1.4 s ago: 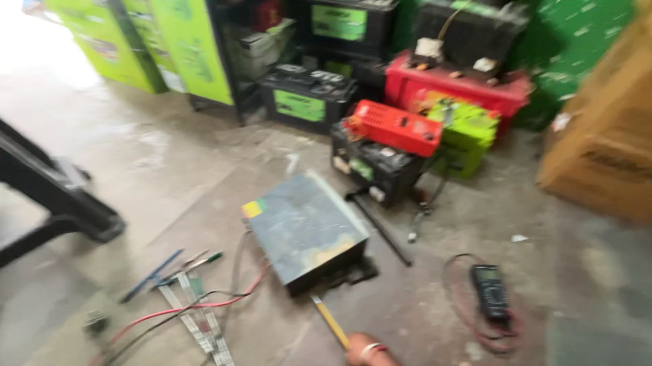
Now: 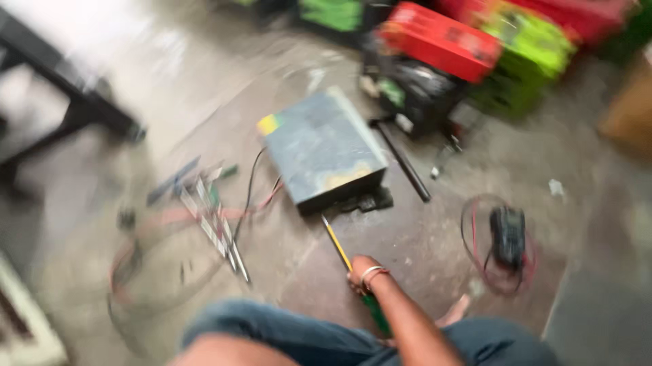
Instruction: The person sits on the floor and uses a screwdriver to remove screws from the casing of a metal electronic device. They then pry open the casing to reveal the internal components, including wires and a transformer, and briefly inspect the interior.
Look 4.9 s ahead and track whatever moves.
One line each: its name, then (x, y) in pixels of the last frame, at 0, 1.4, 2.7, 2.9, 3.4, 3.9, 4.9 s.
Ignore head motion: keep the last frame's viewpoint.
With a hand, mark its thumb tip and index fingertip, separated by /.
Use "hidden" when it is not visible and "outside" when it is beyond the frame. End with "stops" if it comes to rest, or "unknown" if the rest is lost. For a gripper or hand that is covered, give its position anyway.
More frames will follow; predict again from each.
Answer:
yellow screwdriver with green handle: (356, 278) (351, 270) (350, 268) (353, 269) (354, 264) (348, 265) (360, 254)
left hand: (342, 242)/(352, 199) (340, 232)/(337, 241) (331, 227)/(335, 230) (325, 222)/(330, 220) (309, 212)/(308, 215) (306, 213)/(302, 211) (299, 217)/(295, 217)
right hand: (348, 280)/(351, 287) (345, 268)/(348, 274) (341, 266)/(342, 271) (343, 265)/(345, 270) (346, 262)/(350, 268) (342, 263)/(347, 268) (355, 257)/(362, 253)

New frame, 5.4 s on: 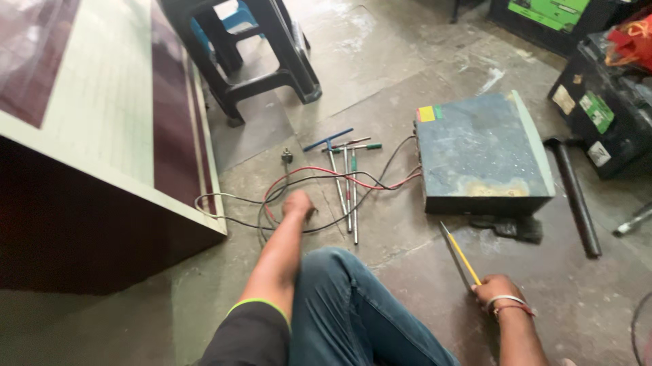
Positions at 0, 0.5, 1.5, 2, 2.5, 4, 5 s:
yellow screwdriver with green handle: (481, 287) (482, 292) (500, 299) (499, 296) (491, 302) (500, 299) (495, 302)
left hand: (313, 208)/(307, 202) (423, 230)/(426, 228) (487, 239)/(481, 229) (486, 240)/(477, 225) (483, 237)/(474, 223) (497, 249)/(495, 257) (493, 249)/(488, 258)
right hand: (472, 287)/(477, 293) (477, 293)/(480, 305) (495, 292)/(498, 298) (493, 293)/(499, 293) (491, 324)/(490, 325) (489, 296)/(491, 301) (489, 290)/(492, 296)

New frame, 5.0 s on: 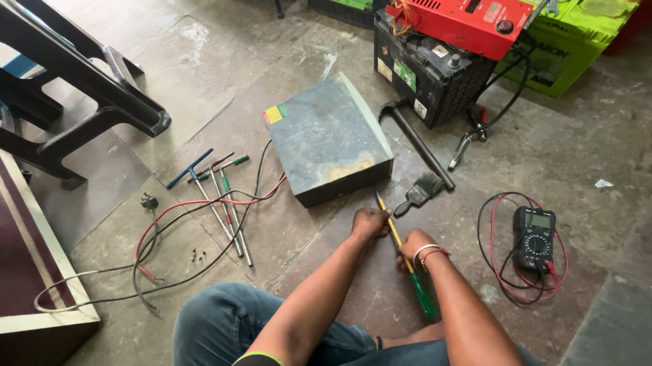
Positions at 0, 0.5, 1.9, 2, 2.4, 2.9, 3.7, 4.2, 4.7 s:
yellow screwdriver with green handle: (405, 256) (410, 251) (407, 274) (409, 273) (418, 259) (423, 270) (416, 268) (448, 290) (423, 261)
left hand: (390, 209)/(389, 218) (388, 207)/(392, 213) (375, 192)/(376, 199) (361, 200)/(362, 207) (235, 232)/(231, 234) (241, 205)/(251, 182) outside outside (312, 176)/(303, 178)
right hand: (397, 248)/(402, 251) (402, 247)/(409, 248) (396, 272)/(407, 271) (400, 277)/(410, 274) (413, 268)/(421, 264) (409, 266)/(418, 266) (407, 270)/(416, 270) (417, 267)/(424, 268) (415, 268)/(425, 269)

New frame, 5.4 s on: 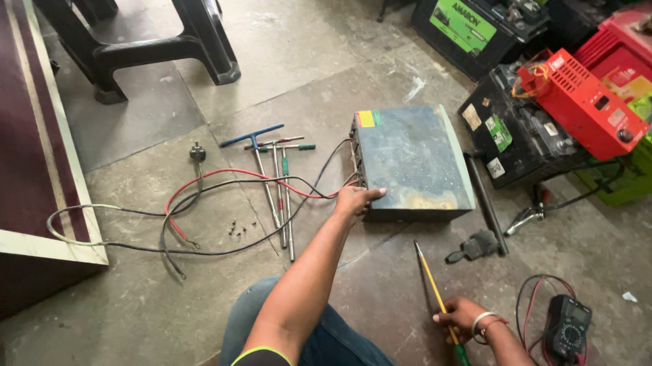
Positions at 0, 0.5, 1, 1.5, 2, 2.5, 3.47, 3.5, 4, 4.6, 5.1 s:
grey metal inverter box: (412, 164) (412, 164) (412, 164) (412, 164) (412, 164) (410, 165) (404, 178) (402, 179) stops
yellow screwdriver with green handle: (442, 306) (440, 304) (443, 305) (454, 313) (458, 319) (445, 319) (446, 322) (446, 322) (523, 300) (479, 257) (460, 270)
left hand: (383, 192)/(372, 200) (384, 190)/(368, 195) (381, 190)/(370, 197) (376, 191)/(367, 196) (376, 190)/(367, 197) (382, 202)/(360, 208) (365, 211)/(348, 219) (364, 212)/(345, 219) (365, 214)/(339, 225) (360, 214)/(343, 219) (360, 215)/(345, 218)
right hand: (436, 318)/(443, 323) (434, 318)/(442, 323) (429, 316)/(435, 319) (443, 317)/(448, 322) (444, 318)/(450, 322) (433, 317)/(439, 319) (432, 318)/(438, 327) (432, 319)/(437, 328) (506, 299)/(506, 312) (465, 261)/(461, 269) (453, 268)/(448, 277)

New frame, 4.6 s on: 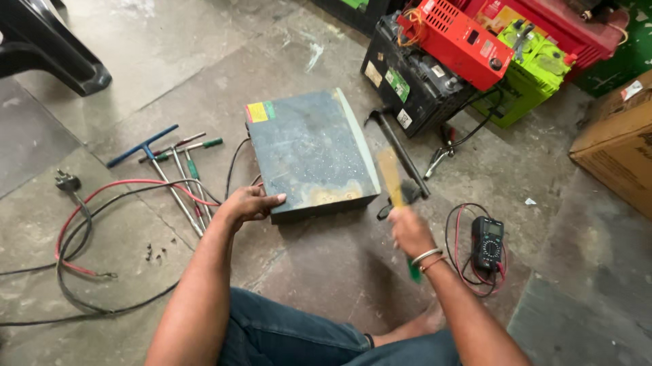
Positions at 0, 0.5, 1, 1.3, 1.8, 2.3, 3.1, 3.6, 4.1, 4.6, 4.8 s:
grey metal inverter box: (312, 155) (312, 154) (317, 155) (317, 151) (312, 144) (306, 145) (298, 131) (298, 134) (305, 144) stops
yellow screwdriver with green handle: (401, 213) (385, 232) (380, 236) (389, 232) (397, 216) (390, 265) (382, 271) stops
left hand: (283, 198)/(266, 207) (282, 199)/(268, 205) (282, 194)/(264, 201) (280, 156)/(263, 155) (283, 146)/(267, 159) (275, 144)/(258, 160) (266, 142)/(260, 151) (264, 140)/(261, 153) (271, 163)/(260, 182) (265, 169)/(264, 186) (264, 171)/(266, 187)
right hand: (392, 218)/(390, 225) (381, 228)/(379, 237) (375, 237)/(377, 249) (383, 233)/(388, 246) (394, 219)/(396, 234) (395, 278)/(398, 274) (314, 146)/(327, 113) (294, 198)/(307, 161) (409, 181)/(432, 173) (380, 149)/(410, 123) (291, 184)/(308, 154)

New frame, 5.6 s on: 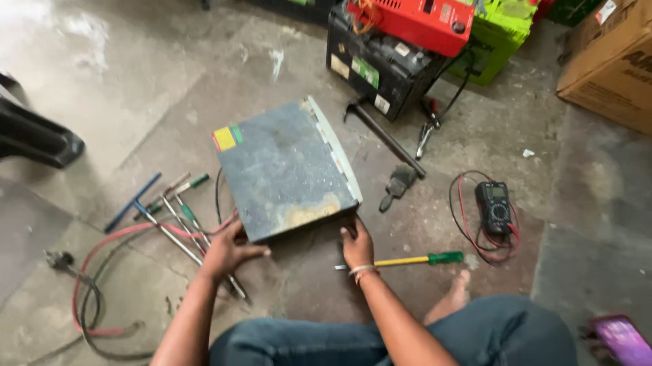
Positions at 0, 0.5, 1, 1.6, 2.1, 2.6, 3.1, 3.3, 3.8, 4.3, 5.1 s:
grey metal inverter box: (286, 170) (281, 173) (275, 176) (276, 172) (274, 175) (271, 176) (275, 177) (275, 174) (280, 171) (278, 178) (284, 175)
left hand: (265, 249)/(259, 223) (259, 249)/(258, 233) (254, 255)/(255, 236) (248, 253)/(244, 239) (249, 254)/(245, 246) (245, 255)/(244, 246) (249, 254)/(246, 245) (257, 255)/(251, 246) (265, 259)/(262, 252) (261, 259)/(260, 249) (231, 202)/(238, 204)
right hand: (344, 227)/(354, 215) (354, 188)/(352, 181) (343, 174)/(344, 172) (341, 173)/(342, 175) (339, 175)/(339, 173) (328, 176)/(339, 144) (340, 207)/(356, 187) (415, 180)/(418, 175) (298, 177)/(310, 152) (377, 140)/(406, 106) (344, 166)/(348, 155)

